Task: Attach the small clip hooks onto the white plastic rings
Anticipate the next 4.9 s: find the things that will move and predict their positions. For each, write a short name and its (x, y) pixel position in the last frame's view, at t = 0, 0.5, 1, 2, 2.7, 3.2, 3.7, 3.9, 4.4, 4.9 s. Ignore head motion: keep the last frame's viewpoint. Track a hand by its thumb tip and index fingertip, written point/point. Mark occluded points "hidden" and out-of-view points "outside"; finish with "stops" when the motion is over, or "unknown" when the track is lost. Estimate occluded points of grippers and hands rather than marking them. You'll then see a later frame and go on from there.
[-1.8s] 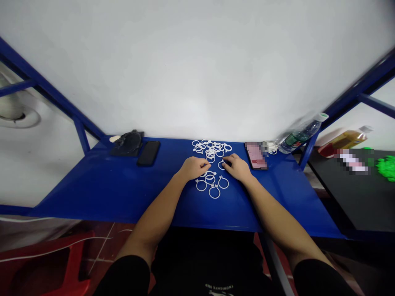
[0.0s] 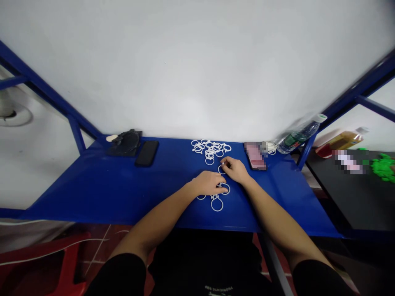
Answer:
white plastic ring: (222, 169) (219, 165) (221, 169) hidden (230, 180) stops
white plastic ring: hidden hidden hidden (210, 160) (207, 163) (213, 168) (216, 168) (217, 168) (218, 167) (212, 174)
left hand: (226, 189)/(225, 185) (218, 166)/(218, 162) (219, 167)/(217, 174) (212, 167)/(205, 168) (210, 165)/(210, 155) (217, 172)/(219, 162) (217, 168)/(217, 169) (218, 169)/(217, 170) (217, 168)/(218, 168) (213, 169)/(213, 172)

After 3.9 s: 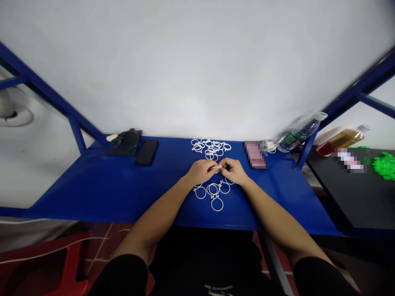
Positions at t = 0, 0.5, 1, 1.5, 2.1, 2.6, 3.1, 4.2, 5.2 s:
white plastic ring: (217, 167) (218, 166) (211, 173) (210, 177) stops
white plastic ring: hidden hidden (218, 157) (219, 160) (215, 160) (213, 166) (221, 162) (219, 171) (219, 171)
left hand: (218, 168)/(217, 168) (217, 167)/(218, 167) (213, 168)/(213, 171) (215, 171)/(212, 173) (211, 159)/(214, 157) (209, 164)/(210, 165) (209, 161)/(213, 158) (210, 163)/(212, 163) (208, 161)/(211, 159)
right hand: (221, 169)/(220, 168) (224, 167)/(219, 165) (218, 166)/(213, 162) (219, 165)/(220, 165) (220, 164)/(218, 166) (218, 167)/(217, 170) (221, 162)/(222, 165) (221, 162)/(217, 156) (220, 162)/(222, 162)

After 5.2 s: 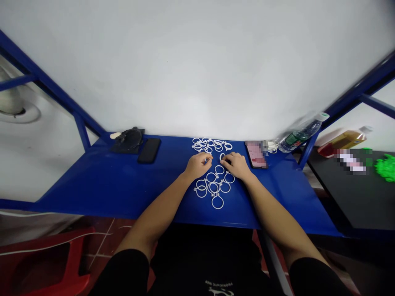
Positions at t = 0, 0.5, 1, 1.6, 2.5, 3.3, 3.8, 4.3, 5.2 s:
white plastic ring: (209, 159) (211, 160) (211, 162) (211, 166) stops
white plastic ring: (223, 157) (225, 160) (229, 156) (229, 158) (228, 156) (230, 162) (226, 163) stops
right hand: (221, 161)/(223, 161) (226, 160)/(226, 159) (230, 153)/(229, 156) (229, 152)/(229, 152) (231, 155)/(227, 154) (231, 158)/(225, 156) (229, 158)/(222, 156) (225, 162)/(219, 160) (228, 154)/(227, 147)

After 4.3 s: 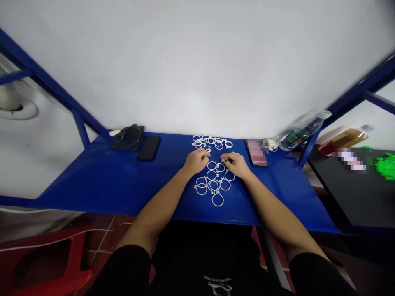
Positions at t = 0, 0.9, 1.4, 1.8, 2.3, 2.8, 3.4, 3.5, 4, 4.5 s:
white plastic ring: (229, 145) (229, 145) (228, 148) (226, 152) stops
white plastic ring: (207, 149) (207, 149) (207, 148) (206, 153) (202, 151) (204, 152) (206, 151) (207, 151) (206, 157) (205, 158)
left hand: (204, 156)/(210, 157) (206, 159)/(211, 157) (210, 155)/(213, 154) (209, 158)/(207, 151) (202, 155)/(205, 147) (205, 153)/(209, 151) (203, 154)/(210, 153) stops
right hand: (225, 160)/(219, 158) (228, 152)/(227, 145) (224, 155)/(222, 147) (222, 156)/(224, 147) (232, 149)/(226, 146) (232, 153)/(227, 153) (232, 154)/(226, 154) (232, 154)/(226, 155) (225, 158)/(218, 157) (229, 156)/(225, 152)

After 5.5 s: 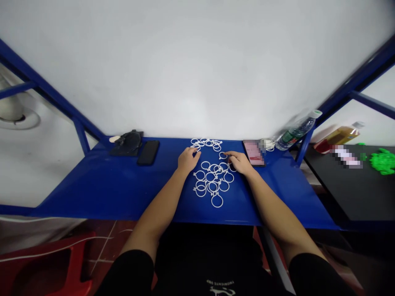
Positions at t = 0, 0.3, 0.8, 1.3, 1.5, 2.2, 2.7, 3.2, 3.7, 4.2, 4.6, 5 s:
white plastic ring: (223, 155) (223, 156) (223, 158) (228, 153) (228, 152) (229, 152) (230, 151) (220, 160) (218, 160) (218, 160) hidden hidden
white plastic ring: (196, 148) (196, 151) (201, 154) (200, 153) (200, 152) (200, 153) (202, 155) (204, 160) stops
white plastic ring: hidden hidden hidden hidden hidden (216, 146) (216, 146) (216, 146) (217, 148) (224, 154) (223, 157) (227, 159)
left hand: (199, 152)/(199, 149) (199, 154)/(198, 152) (204, 154)/(205, 149) (201, 153)/(204, 150) (201, 153)/(204, 151) (200, 156)/(204, 155) (199, 155)/(204, 153) (209, 160)/(209, 160) (208, 162)/(210, 162) (197, 154)/(198, 149) (197, 152)/(198, 152) (197, 151)/(198, 153)
right hand: (231, 158)/(223, 154) (227, 160)/(221, 157) (225, 161)/(218, 156) (228, 152)/(224, 151) (228, 153)/(224, 152) (232, 156)/(226, 156) (232, 155)/(227, 149) (223, 158)/(218, 159) (216, 160)/(215, 150) (221, 158)/(224, 152) (226, 159)/(224, 154) (227, 161)/(222, 152)

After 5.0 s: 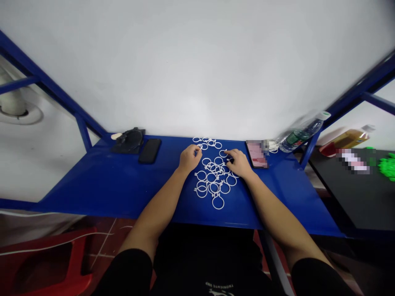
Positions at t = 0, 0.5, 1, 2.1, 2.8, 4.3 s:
left hand: (199, 151)/(200, 152) (202, 149)/(201, 146) (195, 147)/(199, 144) (195, 152)/(200, 156) (198, 151)/(201, 144) (200, 152)/(201, 152)
right hand: (229, 162)/(223, 152) (228, 158)/(227, 158) (233, 150)/(231, 152) (232, 154)/(230, 156) (234, 157)/(231, 157) (224, 162)/(224, 162)

